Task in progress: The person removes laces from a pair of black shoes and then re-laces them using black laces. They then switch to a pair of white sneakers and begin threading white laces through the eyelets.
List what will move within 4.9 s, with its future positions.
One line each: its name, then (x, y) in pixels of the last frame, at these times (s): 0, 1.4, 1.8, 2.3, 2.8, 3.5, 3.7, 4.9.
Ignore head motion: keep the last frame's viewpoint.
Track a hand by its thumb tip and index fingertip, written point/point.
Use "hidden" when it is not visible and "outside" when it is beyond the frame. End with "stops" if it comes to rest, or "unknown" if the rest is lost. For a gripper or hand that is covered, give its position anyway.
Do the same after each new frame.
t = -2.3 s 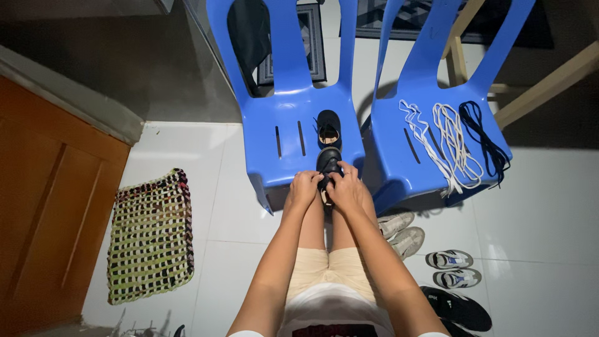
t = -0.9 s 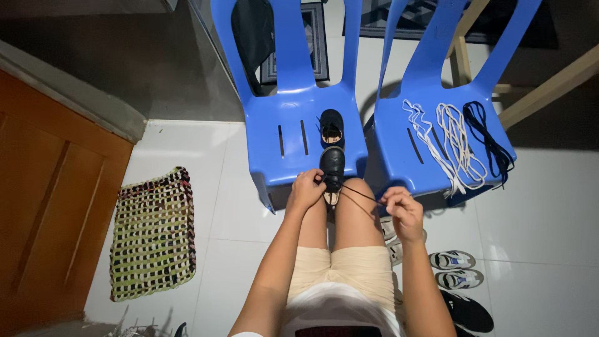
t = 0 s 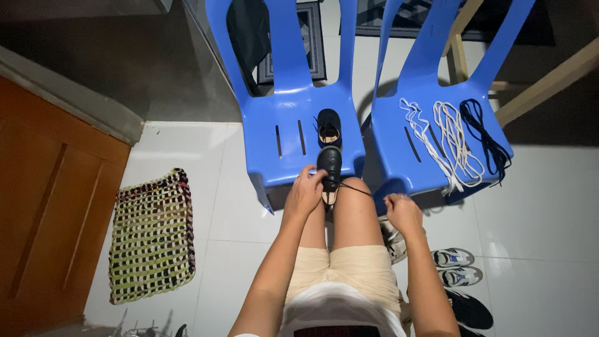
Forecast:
black shoelace: (350, 187) (336, 177) (336, 179) (332, 179) (322, 204) (335, 189) (333, 191) (313, 172)
left hand: (320, 184)/(325, 175) (336, 183)/(335, 179) (337, 186)/(335, 181) (334, 189)/(331, 185) (308, 238)/(305, 236) (329, 197)/(325, 193) (328, 196)/(327, 195) (313, 170)/(311, 166)
right hand: (388, 202)/(388, 199) (339, 179)/(343, 179) (340, 179)/(342, 181) (338, 176)/(341, 180) (340, 179)/(339, 176) (354, 201)/(347, 204) (346, 194)/(340, 187) (329, 186)/(327, 183)

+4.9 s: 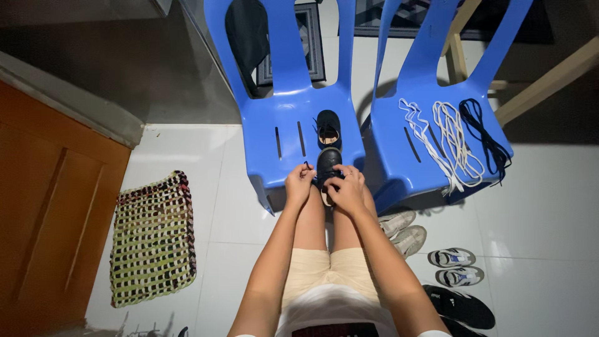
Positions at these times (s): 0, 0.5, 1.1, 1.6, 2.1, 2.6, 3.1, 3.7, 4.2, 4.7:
black shoelace: (314, 174) (317, 174) (318, 176) (320, 177) (320, 176) (322, 177) (325, 180) (344, 197) (331, 185) (330, 188)
left hand: (314, 172)/(311, 168) (318, 173)/(314, 170) (316, 176)/(313, 175) (316, 176)/(314, 172) (317, 177)/(315, 175) (320, 175)/(317, 175) (328, 191)/(320, 177) (330, 191)/(329, 180) (316, 190)/(317, 185) (318, 196)/(319, 192)
right hand: (330, 188)/(328, 185) (326, 187)/(328, 180) (325, 185)/(328, 180) (325, 188)/(327, 181) (328, 183)/(330, 181) (328, 181)/(329, 179) (332, 185)/(334, 185) (353, 228)/(354, 227) (346, 197)/(350, 195) (342, 205)/(345, 203)

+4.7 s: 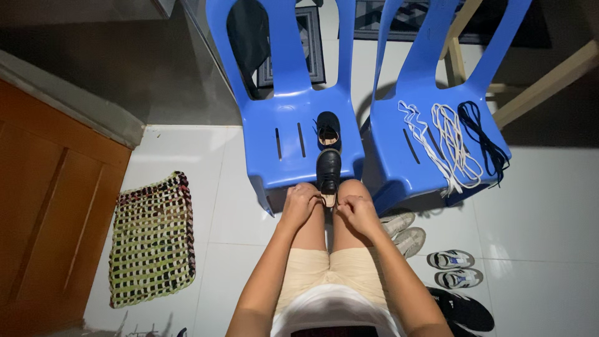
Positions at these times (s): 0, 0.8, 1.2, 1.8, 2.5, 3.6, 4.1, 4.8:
black shoelace: (328, 189) (331, 181) (332, 178) (332, 182) (329, 181) (333, 181) (331, 177) (326, 177)
left hand: (317, 198)/(317, 194) (332, 179)/(331, 176) (334, 185)/(331, 175) (329, 183)/(330, 170) (297, 182)/(296, 180) (330, 175)/(331, 176) (327, 176)/(326, 170) (327, 176)/(326, 176)
right hand: (340, 207)/(343, 204) (337, 185)/(336, 179) (337, 174)/(340, 170) (337, 185)/(336, 184) (366, 175)/(367, 168) (340, 180)/(344, 179) (337, 175)/(338, 163) (329, 176)/(330, 169)

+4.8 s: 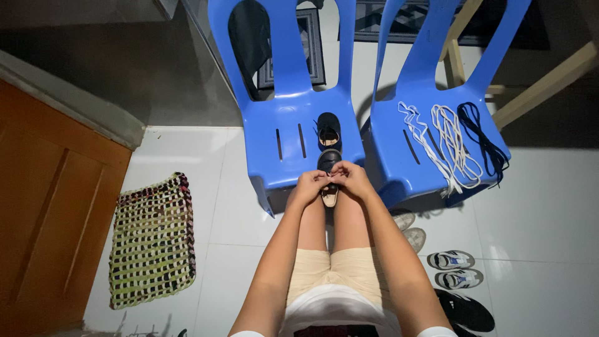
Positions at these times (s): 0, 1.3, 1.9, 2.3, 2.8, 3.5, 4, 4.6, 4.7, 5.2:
small black shoe: (329, 176) (329, 176) (331, 176) (333, 177) (330, 173) (326, 165) (327, 157) (328, 161) (326, 163) (315, 160)
left hand: (329, 179)/(329, 178) (326, 182)/(327, 179) (325, 185)/(324, 181) (319, 188)/(320, 181) (326, 192)/(316, 182) (312, 185)/(309, 177) (314, 180)/(311, 169) (320, 180)/(318, 168) (322, 181)/(323, 175) (311, 174)/(310, 165)
right hand: (331, 179)/(332, 171) (332, 177)/(331, 182) (340, 177)/(337, 176) (349, 176)/(349, 173) (339, 187)/(342, 176) (348, 184)/(345, 170) (352, 173)/(352, 163) (346, 177)/(347, 167) (343, 178)/(343, 166) (331, 175)/(328, 162)

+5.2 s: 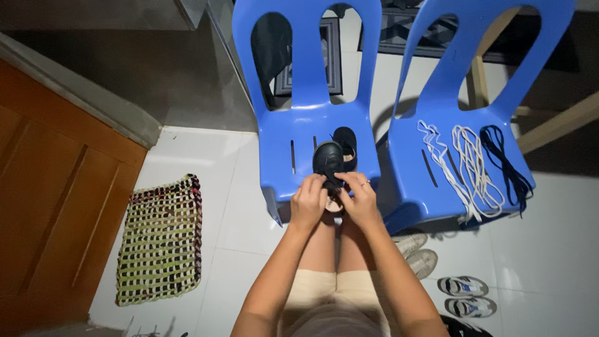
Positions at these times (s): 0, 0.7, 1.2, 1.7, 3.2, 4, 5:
small black shoe: (328, 174) (322, 154) (325, 152) (245, 138) (250, 165) (222, 181) (222, 181)
small black shoe: (345, 148) (347, 153) (346, 149) (267, 135) (265, 164) (236, 181) (236, 181)
small white sneaker with black stripes: (463, 286) (463, 286) (463, 286) (463, 286) (463, 286) (463, 286) (329, 161)
small white sneaker with black stripes: (471, 307) (471, 307) (471, 307) (471, 307) (471, 307) (471, 307) (347, 163)
left hand: (322, 186)/(323, 178) (320, 158)/(319, 151) (340, 160)/(337, 165) (261, 154)/(258, 158) (265, 166)/(263, 172) (261, 153)/(262, 149) (261, 152)/(251, 120)
right hand: (343, 189)/(340, 175) (355, 165)/(360, 159) (355, 163)/(360, 158) (298, 153)/(297, 145) (260, 155)/(258, 147) (267, 152)/(262, 142) (319, 182)/(325, 167)

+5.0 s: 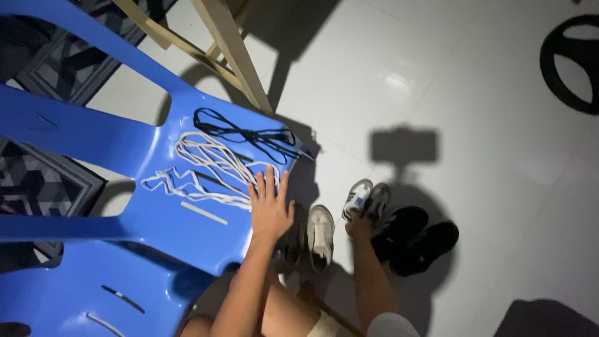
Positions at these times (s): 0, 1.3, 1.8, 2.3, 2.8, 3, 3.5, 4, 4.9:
small white sneaker with black stripes: (357, 200) (380, 205) (342, 209) (329, 210) (333, 213) stops
small white sneaker with black stripes: (376, 204) (406, 206) (367, 207) (369, 213) (368, 207) (373, 212) (379, 220) (376, 233) (371, 249)
left hand: (292, 203)/(283, 170) (338, 246)/(331, 220) (334, 228)/(322, 217) (323, 218)/(315, 212) (362, 225)/(355, 217) (369, 227)/(363, 222) (368, 234)/(361, 230) (365, 243)/(359, 239) (364, 269)/(358, 261)
right hand: (344, 221)/(349, 203) (373, 241)/(375, 231) (345, 247)/(345, 239) (360, 238)/(362, 221) (362, 239)/(366, 237) (365, 242)/(370, 241) (375, 247)/(385, 242) (378, 246)/(380, 235) (371, 263)/(373, 262)

